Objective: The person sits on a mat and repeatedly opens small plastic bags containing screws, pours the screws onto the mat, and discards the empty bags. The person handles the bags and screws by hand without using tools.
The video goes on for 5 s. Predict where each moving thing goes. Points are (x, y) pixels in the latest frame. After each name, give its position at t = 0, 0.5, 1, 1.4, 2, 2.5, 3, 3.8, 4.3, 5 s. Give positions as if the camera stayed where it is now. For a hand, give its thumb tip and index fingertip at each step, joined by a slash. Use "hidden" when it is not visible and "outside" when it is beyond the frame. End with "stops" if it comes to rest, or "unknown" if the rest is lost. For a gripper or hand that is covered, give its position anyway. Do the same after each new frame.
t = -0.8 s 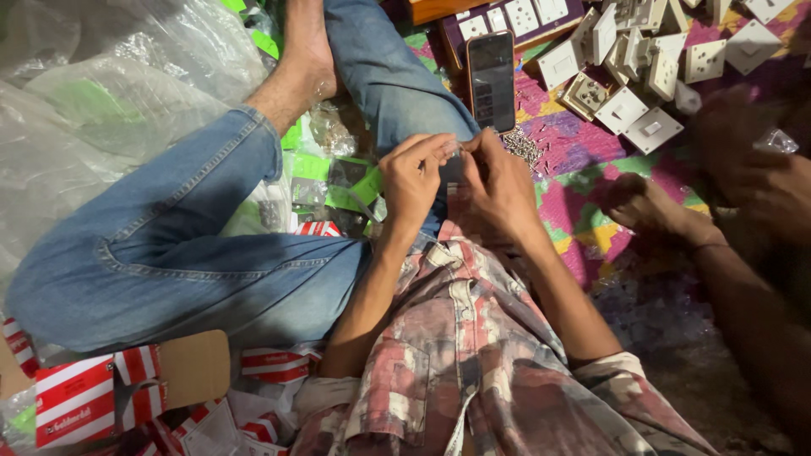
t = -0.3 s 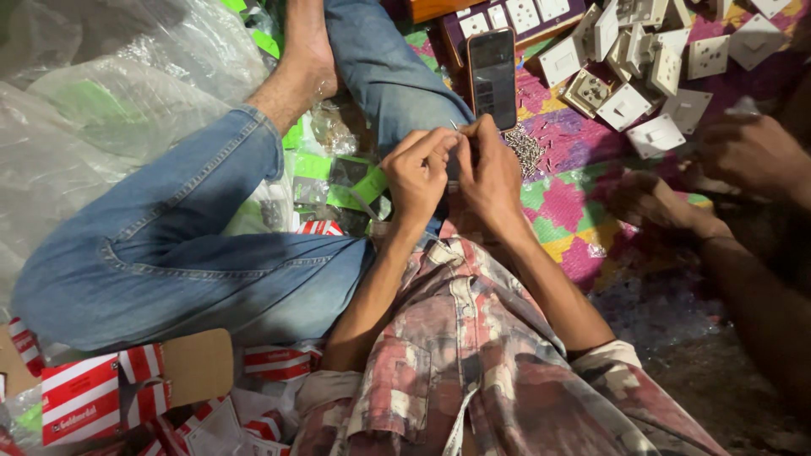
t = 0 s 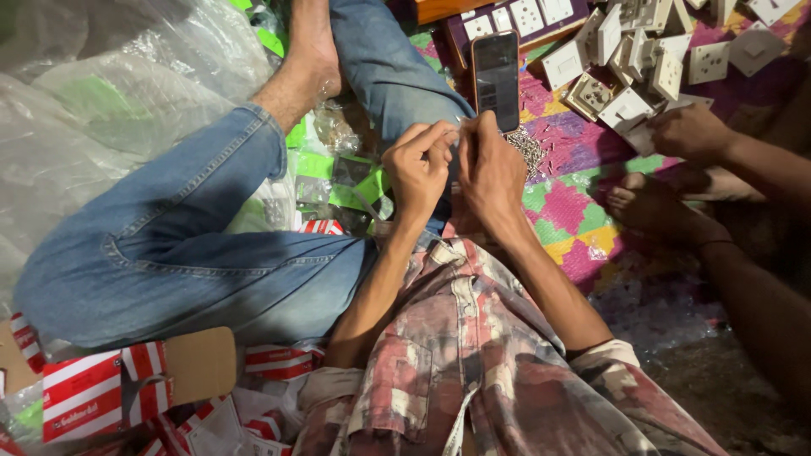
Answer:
small clear plastic bag of screws: (456, 129) (431, 143) (429, 142) (428, 145) (437, 149) (430, 159) (373, 132) (507, 141) (549, 160) (525, 126)
thin metal blade: hidden hidden hidden hidden hidden hidden hidden (547, 147) (584, 162) (605, 159)
left hand: (441, 131)/(450, 123) (412, 138)/(419, 133) (418, 147)/(420, 143) (421, 151)/(420, 143) (435, 152)/(434, 149) (434, 151)/(436, 149) (368, 133)/(372, 124) (499, 139)/(502, 130) (548, 152)/(546, 150) (516, 124)/(511, 118)
right hand: (464, 138)/(473, 132) (536, 113)/(537, 110) (348, 201)/(364, 189) (431, 155)/(431, 131) (450, 151)/(453, 149) (460, 168)/(450, 164) (407, 201)/(403, 191) (509, 150)/(511, 136) (552, 163)/(553, 159) (583, 146)/(582, 140)

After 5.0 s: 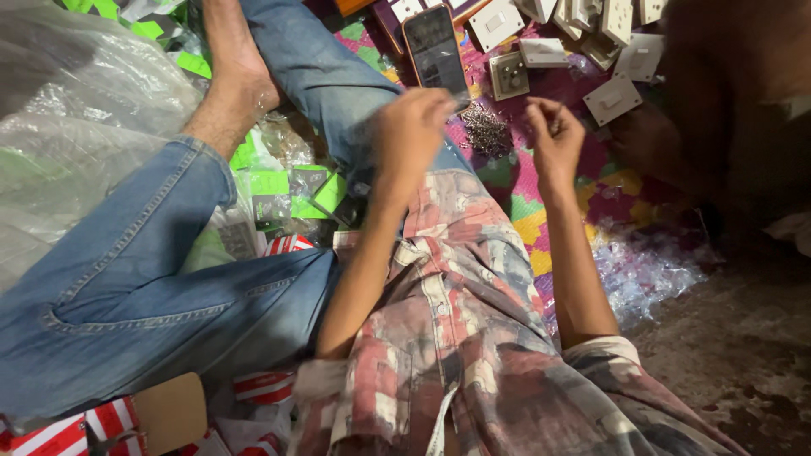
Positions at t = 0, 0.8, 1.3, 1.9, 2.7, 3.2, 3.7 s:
small clear plastic bag of screws: (577, 65) (577, 65) (575, 84) (573, 108) (409, 163) (409, 159) (401, 156)
thin metal blade: (556, 118) (594, 112) hidden hidden hidden (443, 142) hidden
left hand: (449, 103)/(444, 98) (314, 167)/(279, 152) (310, 175)/(274, 135) (293, 158)/(245, 140) (390, 156)/(386, 153) (397, 155)/(393, 158) (392, 151)/(390, 146)
right hand: (531, 109)/(530, 103) (575, 128)/(581, 114) (585, 83)/(586, 79) (555, 105)/(569, 108) (427, 149)/(419, 159) (418, 158)/(412, 155) (428, 167)/(421, 141)

